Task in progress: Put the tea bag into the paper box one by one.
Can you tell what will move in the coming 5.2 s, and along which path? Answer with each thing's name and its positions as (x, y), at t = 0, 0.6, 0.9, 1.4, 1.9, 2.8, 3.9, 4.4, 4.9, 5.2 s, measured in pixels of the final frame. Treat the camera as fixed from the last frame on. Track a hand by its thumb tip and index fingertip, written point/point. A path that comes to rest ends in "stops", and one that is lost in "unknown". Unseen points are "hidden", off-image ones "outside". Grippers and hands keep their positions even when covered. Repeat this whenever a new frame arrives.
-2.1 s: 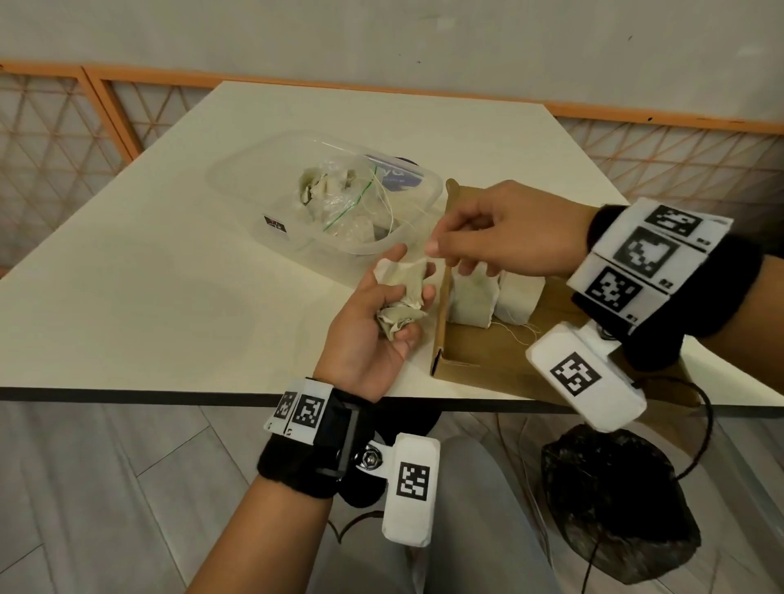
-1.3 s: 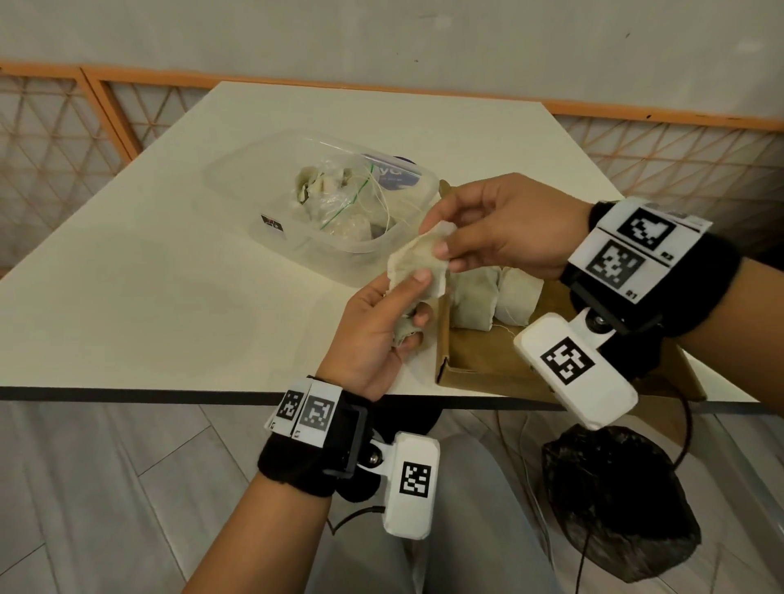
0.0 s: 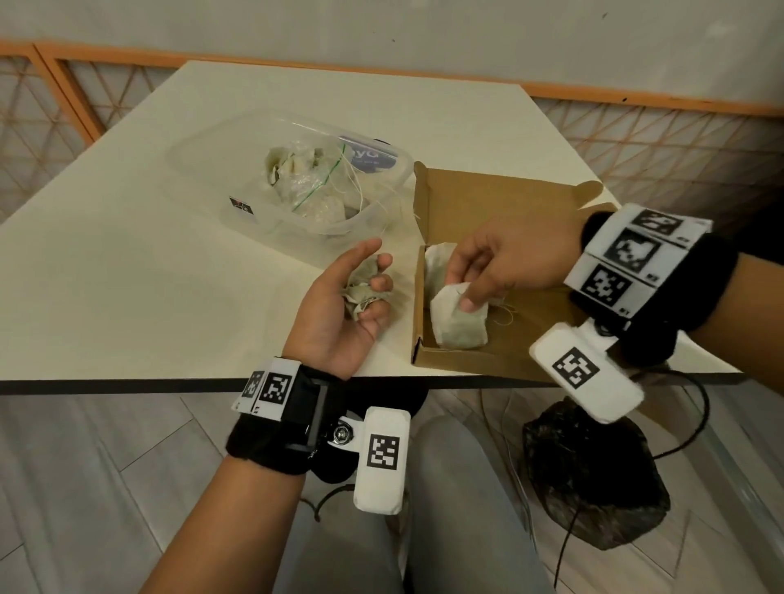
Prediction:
small bunch of tea bags: (363, 291) (361, 285) (358, 286) (381, 256) (382, 252) (401, 238) (374, 259) (387, 257) hidden hidden
white tea bag: (458, 317) (450, 294) (450, 294) (450, 294) (450, 294) (450, 294) hidden hidden hidden hidden
white tea bag: hidden hidden hidden hidden (408, 255) (446, 235) (454, 297) stops
white tea bag: hidden hidden hidden hidden hidden hidden hidden hidden (406, 213) (397, 248)
left hand: (373, 248)/(383, 244) (367, 249)/(380, 244) (362, 256)/(379, 243) (379, 263)/(389, 238) (400, 259)/(396, 242) (423, 258)/(421, 238) (393, 264)/(397, 256) (412, 275)/(404, 253) (373, 275)/(372, 257) (394, 240)/(401, 248)
right hand: (460, 311)/(447, 298) (462, 265)/(455, 255) (433, 274)/(419, 265) (388, 252)/(385, 249) (404, 229)/(399, 242) (438, 234)/(441, 232) (484, 254)/(475, 244) (419, 237)/(416, 226) (410, 187)/(419, 189) (405, 215)/(409, 218)

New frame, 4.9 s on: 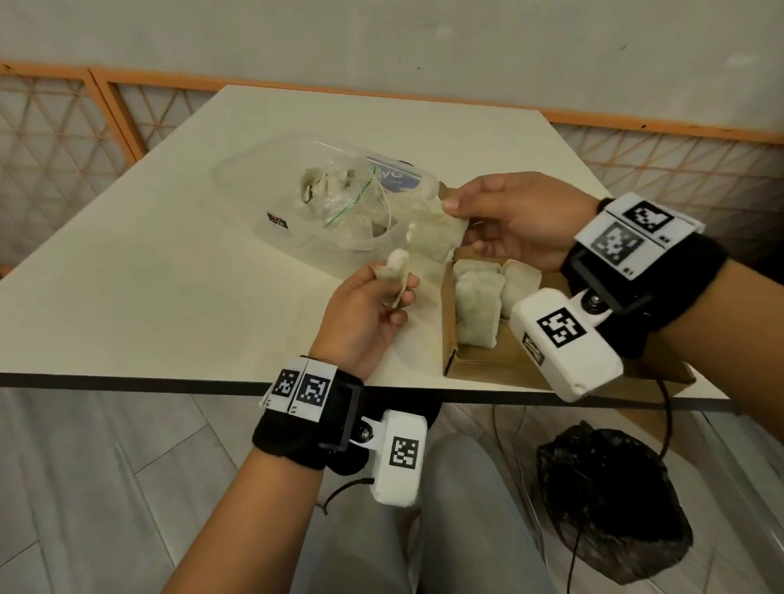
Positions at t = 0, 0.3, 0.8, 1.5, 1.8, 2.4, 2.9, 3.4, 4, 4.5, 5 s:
clear plastic container: (326, 205) (326, 205) (326, 205) (326, 205) (326, 205) (326, 205) (326, 205) (326, 205) (342, 226) (339, 210) (349, 233)
white tea bag: (435, 233) (425, 266) (482, 262) (477, 314) (477, 318) (477, 318) (477, 318) (477, 318) hidden hidden hidden
white tea bag: (393, 277) (392, 278) (390, 280) (391, 282) (406, 278) (410, 284) (424, 290) (447, 256) (473, 322) (465, 309) (475, 325)
left hand: (398, 290)/(399, 272) (421, 257)/(428, 265) (396, 260)/(416, 263) (394, 271)/(416, 262) (417, 275)/(425, 262) (414, 267)/(415, 267) (416, 271)/(403, 268) (407, 267)/(396, 263) (375, 162)/(364, 159) (324, 129)/(322, 131) (319, 188)/(312, 185)
right hand: (439, 208)/(447, 210) (432, 234)/(437, 238) (484, 260)/(481, 260) (492, 305)/(482, 295) (461, 288)/(456, 283) (426, 287)/(418, 267) (422, 261)/(425, 261) (463, 251)/(468, 239) (463, 319)/(460, 308) (477, 327)/(453, 330) (334, 186)/(334, 172)

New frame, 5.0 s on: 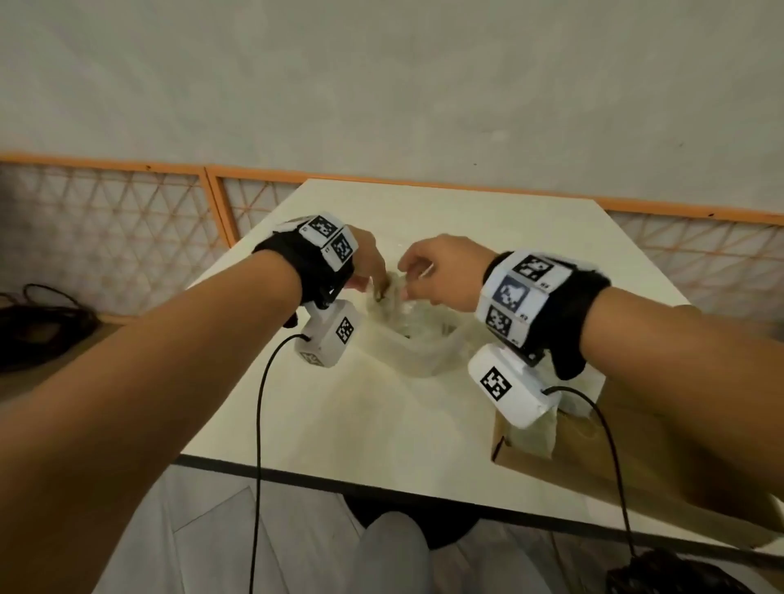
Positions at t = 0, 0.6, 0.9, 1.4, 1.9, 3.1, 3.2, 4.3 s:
clear zip bag with green seal: (404, 309) (416, 313) (414, 309) (412, 298) (421, 298) (423, 310) (422, 308) (429, 305)
large bunch of tea bags: hidden hidden hidden (405, 259) (438, 261) (441, 262) (436, 261) (446, 245)
left hand: (384, 285)/(378, 283) (380, 308)/(392, 299) (398, 280)/(402, 288) (381, 270)/(394, 271) (405, 292)/(412, 267) (424, 307)/(429, 289) (425, 289)/(425, 279) (399, 320)/(406, 267)
right hand: (399, 290)/(400, 275) (398, 301)/(409, 276) (406, 305)/(412, 272) (429, 274)/(416, 270) (439, 263)/(429, 261) (434, 250)/(444, 260) (405, 265)/(422, 270) (425, 262)/(429, 245)

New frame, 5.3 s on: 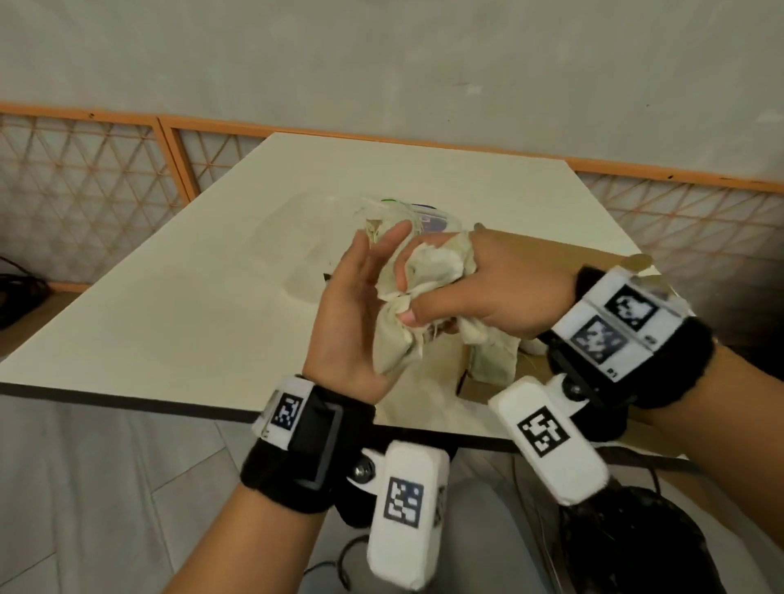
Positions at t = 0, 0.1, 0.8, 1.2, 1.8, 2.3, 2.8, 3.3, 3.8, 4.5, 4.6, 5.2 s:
large bunch of tea bags: (424, 298) (412, 323) (419, 340) (411, 341) (407, 342) (408, 345) (403, 345) (401, 348) (402, 349) (412, 348) stops
white tea bag with string: hidden hidden hidden (456, 301) (487, 318) (603, 343) (590, 342) (585, 332) (600, 334) (584, 326) (573, 334) (573, 334)
left hand: (372, 234)/(418, 230) (374, 269)/(426, 267) (402, 293)/(441, 300) (417, 305)/(444, 305) (421, 322)/(429, 313) (420, 325)/(428, 314) (422, 320)/(449, 324) (410, 320)/(449, 327) (414, 323)/(458, 329) (419, 324)/(438, 320) (426, 326)/(437, 316) (422, 306)/(442, 313)
right hand: (398, 319)/(400, 297) (398, 327)/(382, 314) (424, 342)/(403, 277) (454, 310)/(451, 264) (485, 296)/(486, 299) (587, 329)/(582, 322) (574, 320)/(568, 317) (629, 341)/(628, 320) (594, 329)/(600, 328) (585, 312)/(593, 306) (570, 289)/(582, 279) (468, 287)/(462, 294)

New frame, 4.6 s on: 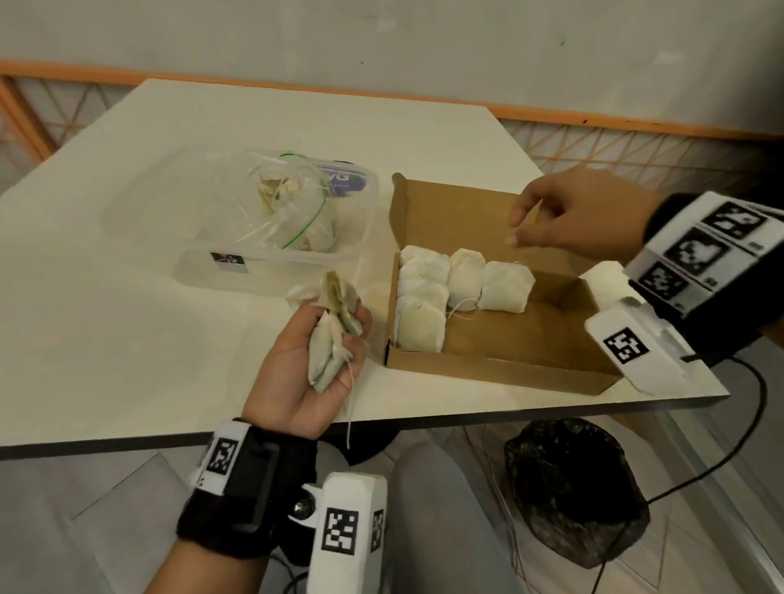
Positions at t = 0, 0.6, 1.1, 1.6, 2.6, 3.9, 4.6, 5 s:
white tea bag: hidden (376, 266) (390, 282) (430, 305) (411, 331) hidden hidden hidden
left hand: (337, 305)/(355, 289) (337, 280)/(362, 284) (364, 295)/(384, 293) (344, 295)/(366, 288) (336, 279)/(378, 281) (346, 292)/(356, 291) (349, 290)/(357, 290) (355, 291)/(360, 294)
right hand: (498, 243)/(510, 231) (386, 252)/(382, 261) (393, 282)/(396, 290) (427, 295)/(424, 295) (384, 289)/(386, 279) (420, 313)/(414, 303) (444, 288)/(445, 268) (435, 334)/(413, 340)

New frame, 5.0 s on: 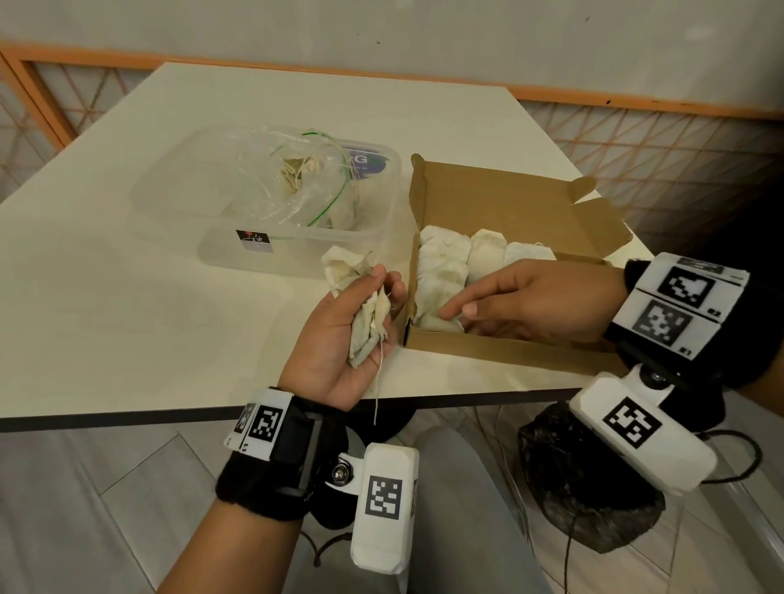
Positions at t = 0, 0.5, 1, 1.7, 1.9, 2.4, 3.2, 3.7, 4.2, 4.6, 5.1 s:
large bunch of tea bags: (363, 305) (364, 307) (363, 305) (362, 289) (368, 289) (371, 300) (366, 301) (357, 302) (361, 299) (370, 305) (351, 300)
white tea bag: (440, 303) (443, 304) (436, 305) (453, 314) (453, 314) (453, 314) hidden hidden hidden hidden hidden
white tea bag: hidden hidden hidden hidden hidden (409, 235) (469, 304) (459, 313) (452, 306) hidden hidden
white tea bag: hidden hidden hidden hidden hidden hidden hidden hidden hidden (366, 292) (392, 269)
left hand: (381, 268)/(386, 271) (381, 270)/(386, 271) (375, 264)/(382, 268) (371, 265)/(378, 254) (388, 277)/(382, 254) (360, 245)/(386, 250) (379, 261)/(385, 264) (353, 258)/(370, 266) (353, 257)/(375, 263) (359, 275)/(405, 265) (345, 258)/(381, 253)
right hand: (459, 313)/(436, 319) (441, 313)/(427, 342) (449, 314)/(428, 319) (376, 281)/(372, 268) (350, 258)/(360, 223) (409, 225)/(407, 221) (475, 298)/(460, 298) (478, 296)/(473, 263) (464, 374)/(437, 312) (352, 303)/(374, 285) (400, 273)/(393, 226)

